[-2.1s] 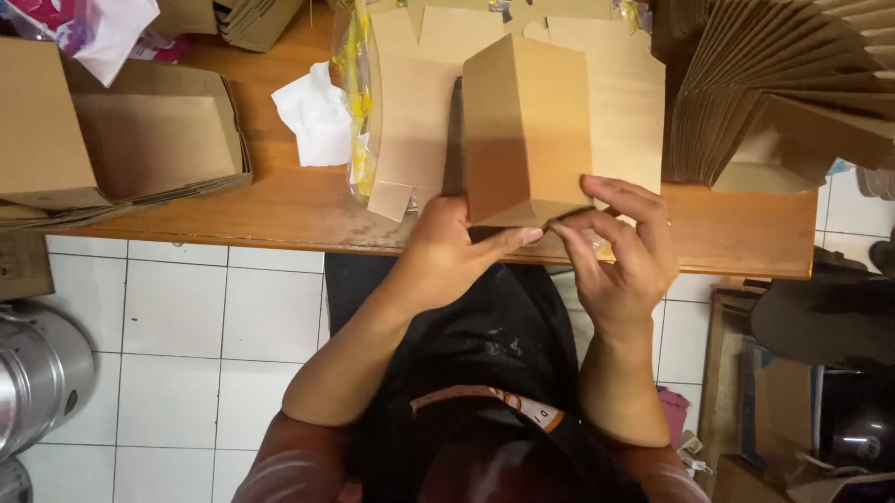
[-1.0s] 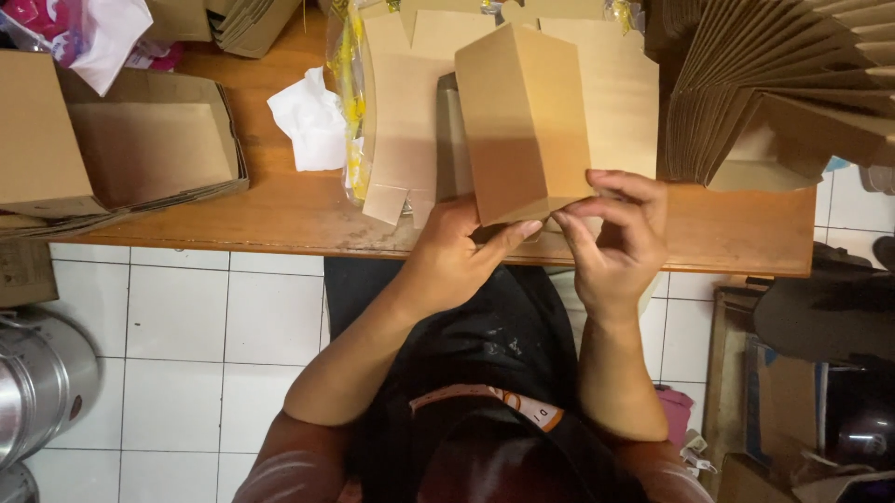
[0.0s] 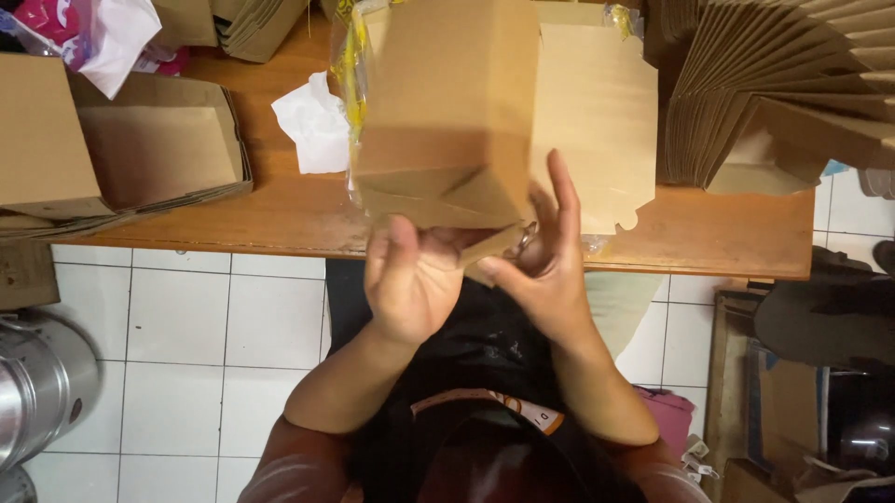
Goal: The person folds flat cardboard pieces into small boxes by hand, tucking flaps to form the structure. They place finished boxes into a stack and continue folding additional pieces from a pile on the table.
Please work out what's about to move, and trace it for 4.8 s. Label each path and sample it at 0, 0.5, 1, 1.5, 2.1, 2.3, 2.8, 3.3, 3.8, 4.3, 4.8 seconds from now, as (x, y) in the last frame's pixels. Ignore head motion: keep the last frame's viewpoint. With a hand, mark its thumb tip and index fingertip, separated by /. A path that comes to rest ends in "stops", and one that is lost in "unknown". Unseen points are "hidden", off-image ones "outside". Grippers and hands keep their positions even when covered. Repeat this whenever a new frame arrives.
brown cardboard box: (447, 126) (514, 119) (536, 159) (512, 125) (559, 130) (541, 140) (550, 151) (548, 152) (550, 156) (548, 154) (549, 162)
left hand: (404, 221)/(429, 176) (475, 226)/(499, 226) (518, 297)/(507, 294) (522, 224)/(521, 186) (504, 230)/(508, 208) (526, 244)/(529, 226) (516, 235)/(518, 222) (507, 238)/(509, 227) (508, 233)/(512, 230) (516, 223)/(502, 223) (520, 245)/(510, 233)
right hand: (478, 264)/(562, 159) (592, 228)/(588, 178) (594, 253)/(623, 227) (555, 194)/(592, 157) (538, 205)/(554, 196) (532, 225)/(547, 217) (527, 236)/(538, 226) (526, 240)/(539, 230) (520, 236)/(536, 231) (537, 229)/(541, 221) (522, 237)/(531, 228)

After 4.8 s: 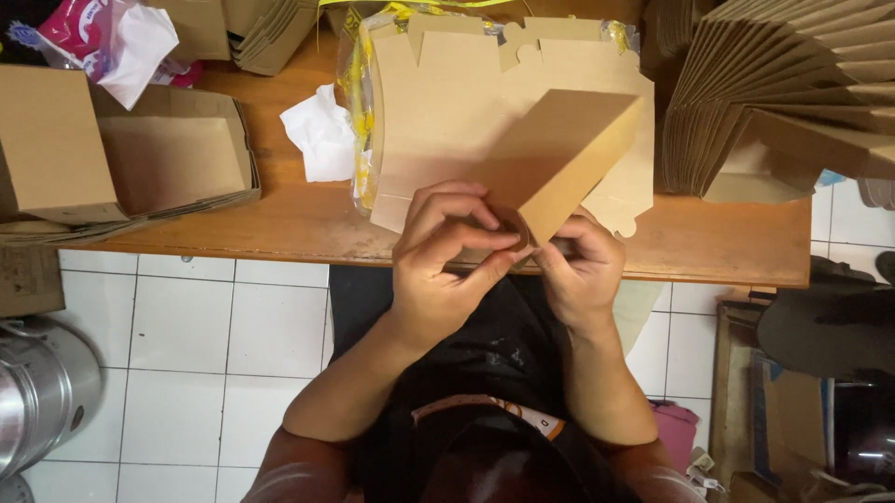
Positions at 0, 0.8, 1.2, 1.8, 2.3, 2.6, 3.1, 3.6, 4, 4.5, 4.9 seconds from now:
brown cardboard box: (552, 168) (568, 183) (551, 193) (531, 238) (545, 194) (542, 187) stops
left hand: (524, 246)/(514, 235) (539, 249)/(513, 192) (469, 218)/(451, 152) (448, 171)/(456, 136) (485, 119)/(490, 89) (471, 141)/(475, 95) (473, 133)/(474, 88) (494, 152)/(499, 98) (489, 149)/(500, 99) (483, 143)/(494, 96) (483, 145)/(501, 88)
right hand: (525, 241)/(535, 233) (537, 236)/(541, 223) (527, 240)/(526, 208) (611, 203)/(635, 164) (613, 136)/(609, 124) (605, 138)/(603, 130) (611, 140)/(605, 113) (574, 164)/(574, 120) (574, 164)/(587, 110) (574, 144)/(576, 101) (560, 130)/(556, 87)

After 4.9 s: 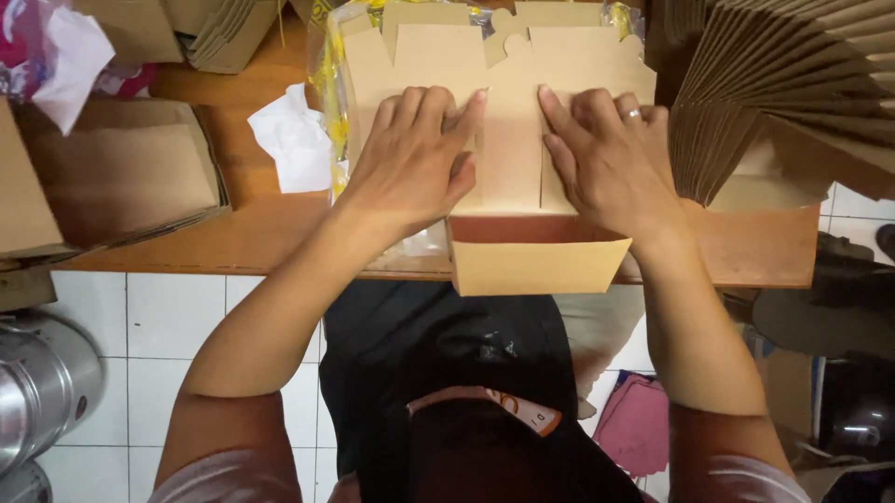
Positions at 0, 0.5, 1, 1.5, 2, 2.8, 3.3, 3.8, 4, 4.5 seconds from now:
brown cardboard box: (524, 198) (520, 187) (515, 175) (518, 206) (541, 191) (549, 157) (537, 157) (529, 224) (538, 234) (539, 224)
left hand: (465, 157)/(482, 96) (473, 152)/(481, 89) (479, 134)/(460, 99) (504, 181)/(487, 145) (475, 216)/(436, 213) (475, 204)/(472, 185) (471, 196)/(458, 182) (476, 206)/(459, 195) (483, 211)/(467, 179) (465, 222)/(475, 167)
right hand: (549, 140)/(544, 91) (541, 137)/(541, 83) (546, 136)/(559, 90) (570, 196)/(578, 193) (591, 221)/(627, 210) (615, 184)/(685, 145) (564, 197)/(611, 165) (579, 211)/(661, 176) (571, 203)/(608, 187) (547, 245)/(566, 192)

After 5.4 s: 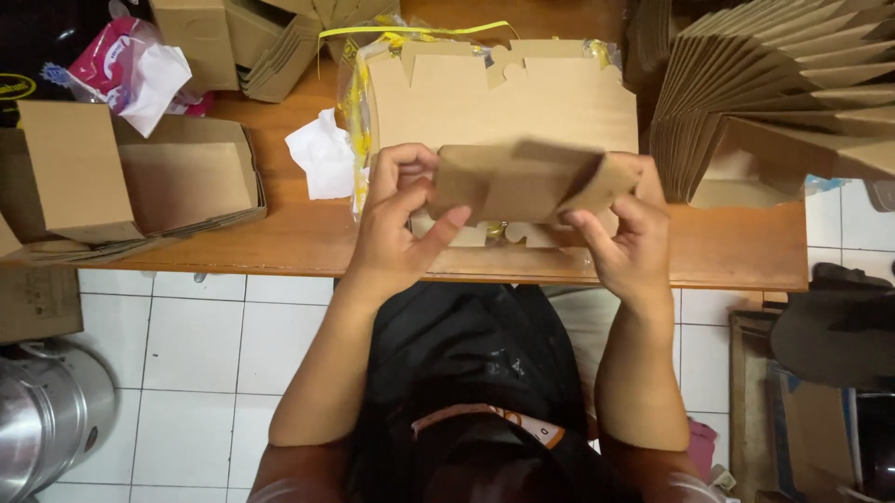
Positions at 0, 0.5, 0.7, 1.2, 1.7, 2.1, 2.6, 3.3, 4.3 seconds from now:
brown cardboard box: (524, 189) (601, 188) (685, 163) (792, 242) (838, 194) (832, 151) (830, 146) (814, 172) (797, 164)
left hand: (466, 211)/(440, 213) (482, 231)/(473, 156) (557, 273)/(541, 184) (689, 304)/(684, 213) (754, 257)/(775, 154) (762, 220)/(771, 112) (744, 192)/(751, 116) (747, 160)/(740, 115) (722, 157)/(709, 152)
right hand: (579, 205)/(579, 200) (640, 209)/(682, 204) (715, 210)/(733, 219) (823, 276)/(869, 270) (876, 240)/outside (881, 182)/outside outside (827, 193)/(815, 178) (823, 148)/(830, 133)

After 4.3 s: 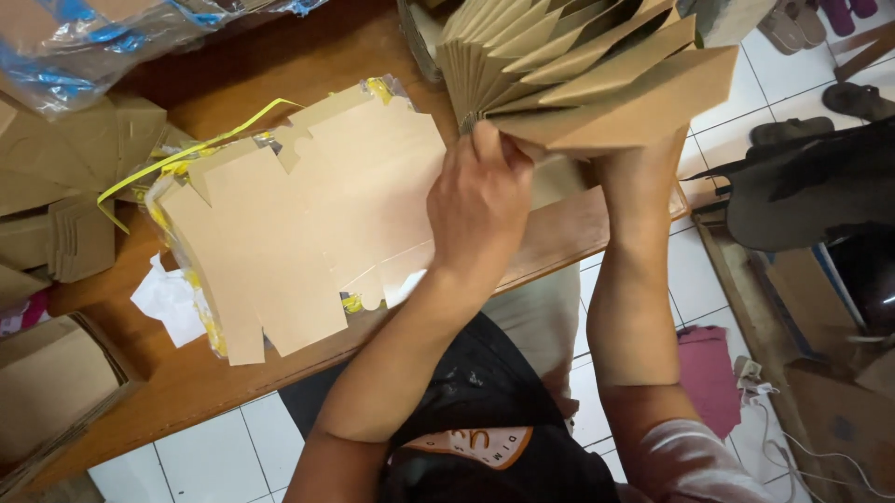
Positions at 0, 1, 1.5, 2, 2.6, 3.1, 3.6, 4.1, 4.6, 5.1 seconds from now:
brown cardboard box: (587, 126) (572, 124) (571, 126) (571, 126) (769, 189) (708, 240) (778, 274) (730, 191) (765, 190) (669, 203)
stack of nested cardboard boxes: (552, 59) (552, 59) (552, 59) (552, 59) (559, 104) (597, 104) (719, 124) (642, 70) (656, 75) (657, 53)
left hand: (510, 154)/(493, 156) (499, 156)/(475, 149) (490, 160)/(471, 155) (490, 150)/(490, 168) (523, 198)/(464, 138) (564, 210)/(540, 152) (628, 218)/(647, 157) (609, 144)/(596, 84) (632, 141)/(616, 84) (609, 338)/(589, 192)
right hand: (614, 93)/(612, 76) (606, 110)/(605, 105) (614, 120)/(615, 121) (636, 123)/(630, 129) (655, 176)/(658, 180) (645, 212)/(646, 215) (665, 229)/(666, 231) (676, 230)/(678, 231) (683, 179)/(685, 177) (642, 145)/(642, 141)

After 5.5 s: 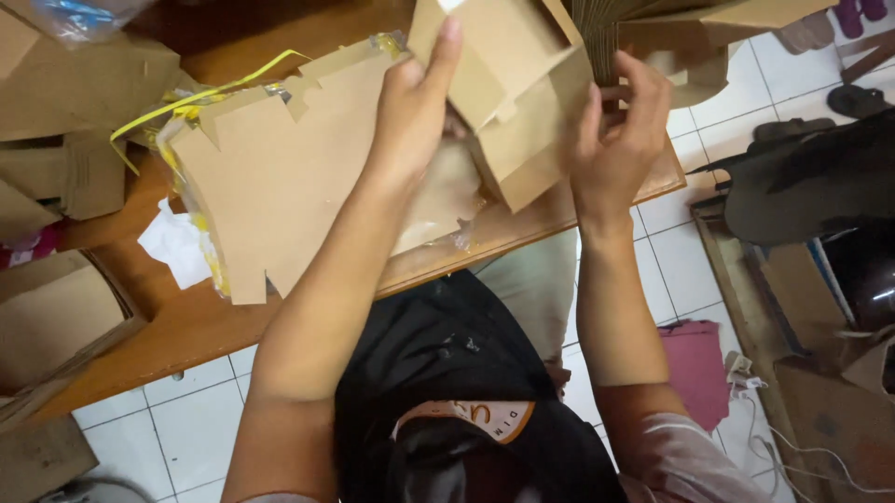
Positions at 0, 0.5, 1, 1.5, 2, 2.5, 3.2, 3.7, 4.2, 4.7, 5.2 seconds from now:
brown cardboard box: (510, 87) (506, 63) (501, 55) stops
flat die-cut cardboard sheet: (315, 175) (315, 175) (315, 175) (340, 173) (349, 174) (334, 165) (344, 160) (338, 157) (335, 158) (344, 161) (334, 163)
left hand: (457, 26)/(473, 67) (478, 45)/(454, 27) (443, 154)/(434, 109) (337, 278)/(286, 227) (305, 295)/(291, 262) (270, 284)/(277, 268) (265, 257)/(254, 240) (301, 271)/(275, 241) (289, 266)/(281, 242) (304, 283)/(275, 254) (235, 314)/(232, 289)
right hand: (601, 88)/(616, 57) (501, 155)/(506, 130) (481, 147)/(491, 117) (314, 298)/(296, 263) (318, 285)/(308, 255) (304, 264)/(310, 256) (316, 235)/(299, 223) (300, 257)/(295, 248) (301, 265)/(275, 225) (308, 268)/(299, 226) (299, 271)/(282, 227)

